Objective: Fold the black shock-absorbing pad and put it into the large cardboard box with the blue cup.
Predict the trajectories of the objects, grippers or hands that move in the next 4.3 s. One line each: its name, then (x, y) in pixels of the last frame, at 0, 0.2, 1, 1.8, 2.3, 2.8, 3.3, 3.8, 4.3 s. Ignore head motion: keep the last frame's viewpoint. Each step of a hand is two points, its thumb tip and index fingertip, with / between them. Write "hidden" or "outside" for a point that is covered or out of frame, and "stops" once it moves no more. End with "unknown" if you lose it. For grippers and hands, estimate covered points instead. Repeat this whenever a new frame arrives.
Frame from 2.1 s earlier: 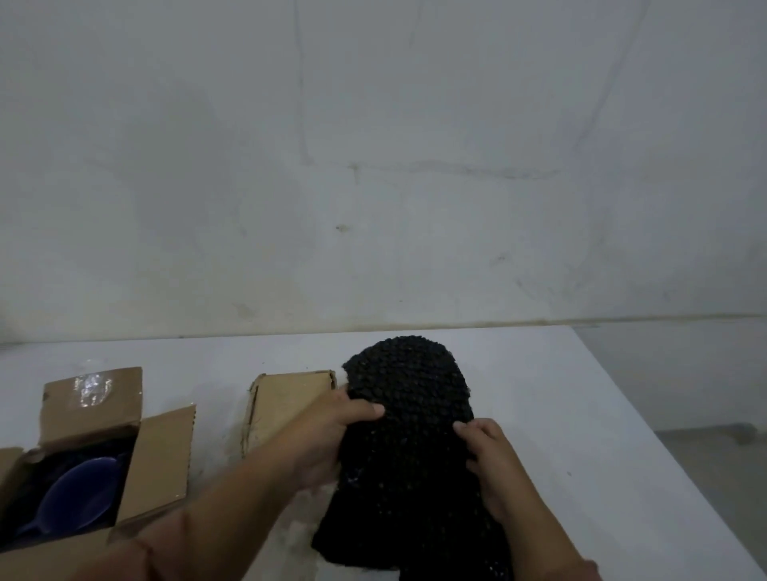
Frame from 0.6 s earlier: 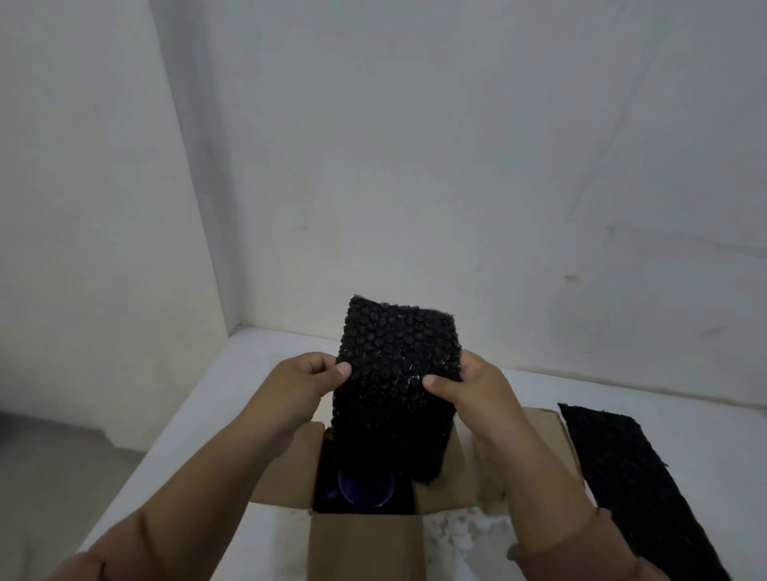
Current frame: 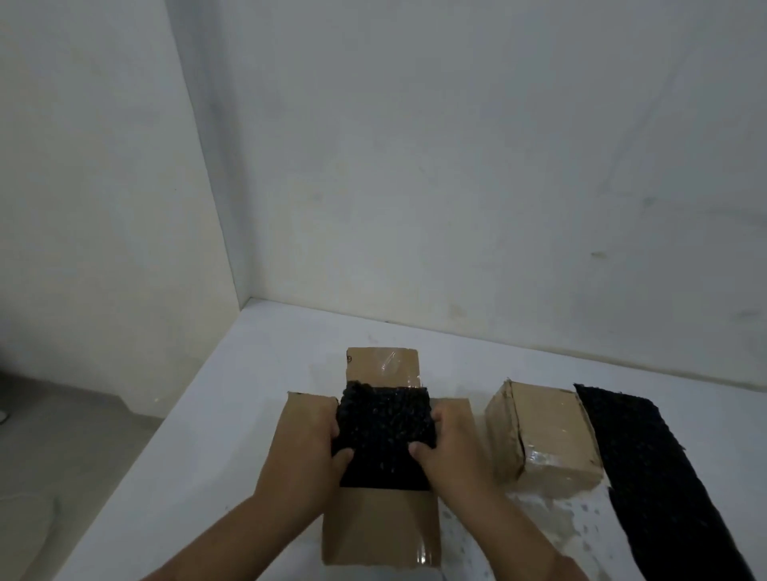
black bubble wrap pad: (385, 436) (384, 437) (376, 448) (394, 452) stops
black bubble wrap pad: (665, 491) (665, 491) (665, 491) (665, 491) (696, 536) (712, 548) (724, 449) (582, 353) (429, 353)
left hand: (351, 437)/(338, 436) (362, 450)/(362, 404) (346, 458)/(355, 419) (406, 419)/(424, 417) (681, 552)/(690, 559) (726, 532)/(715, 517) (670, 389)/(686, 335) (536, 320)/(501, 275) (404, 347)/(410, 329)
right hand: (410, 438)/(421, 418) (407, 440)/(412, 424) (405, 469)/(389, 413) (477, 424)/(457, 414) (695, 552)/(684, 526) (716, 538)/(702, 520) outside (636, 307)/(679, 310) (496, 348)/(469, 326)

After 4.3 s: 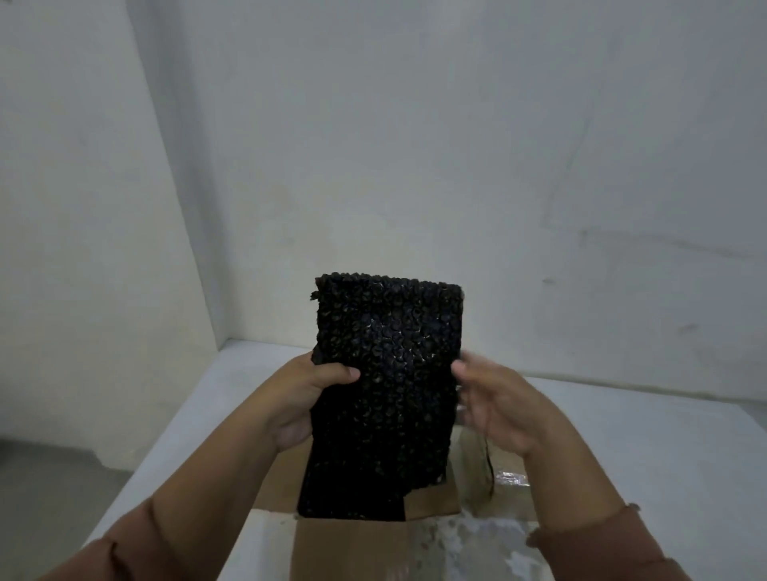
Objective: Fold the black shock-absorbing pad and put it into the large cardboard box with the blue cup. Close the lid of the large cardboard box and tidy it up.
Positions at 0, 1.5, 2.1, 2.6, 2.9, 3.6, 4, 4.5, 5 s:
black bubble wrap pad: (386, 381) (353, 471) (350, 474) (352, 474) (351, 473) (353, 476) (357, 483) (357, 483) hidden
large cardboard box: (354, 521) (354, 521) (354, 521) (354, 521) (354, 521) (354, 521) (352, 498) (352, 498) (355, 489)
left hand: (362, 376)/(371, 359) (314, 490)/(322, 429) (322, 479)/(335, 453) (311, 485)/(323, 448) (318, 479)/(334, 445) (338, 497)/(353, 448) (284, 445)/(278, 409) (320, 466)/(328, 452) (309, 528)/(329, 476)
right hand: (445, 372)/(425, 354) (395, 484)/(387, 431) (380, 488)/(373, 455) (390, 494)/(383, 446) (380, 503)/(378, 443) (378, 492)/(362, 433) (417, 464)/(411, 428) (386, 464)/(387, 443) (394, 528)/(389, 484)

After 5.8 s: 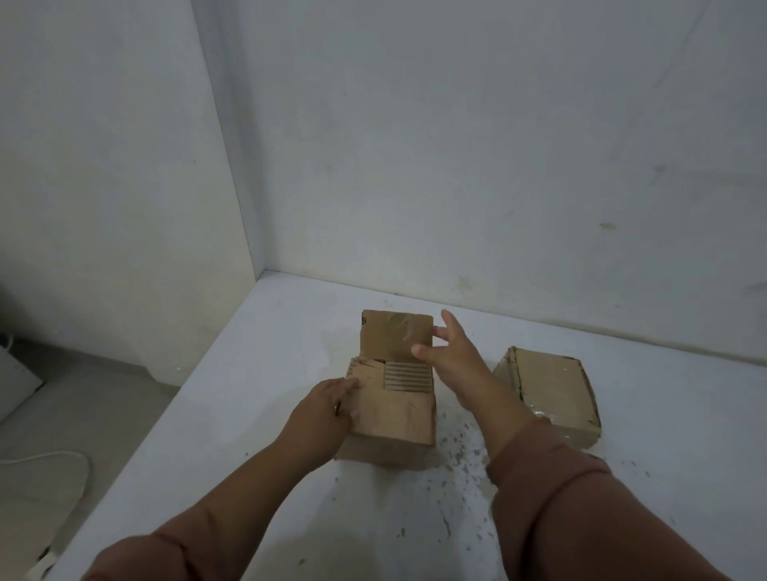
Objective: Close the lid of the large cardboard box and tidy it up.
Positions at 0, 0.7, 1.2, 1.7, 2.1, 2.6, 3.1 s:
large cardboard box: (392, 405) (388, 407) (391, 406) (391, 407) (391, 407) (404, 388) (409, 387)
left hand: (354, 405)/(358, 373) (351, 407)/(362, 368) (392, 395)/(359, 371) (379, 400)/(358, 377) (389, 402)/(362, 378) (396, 379)/(373, 362) (392, 358)/(374, 321)
right hand: (412, 346)/(440, 311) (410, 398)/(401, 391) (379, 397)/(430, 366) (400, 409)/(416, 372) (394, 401)/(416, 377) (416, 384)/(430, 358) (455, 375)/(467, 355)

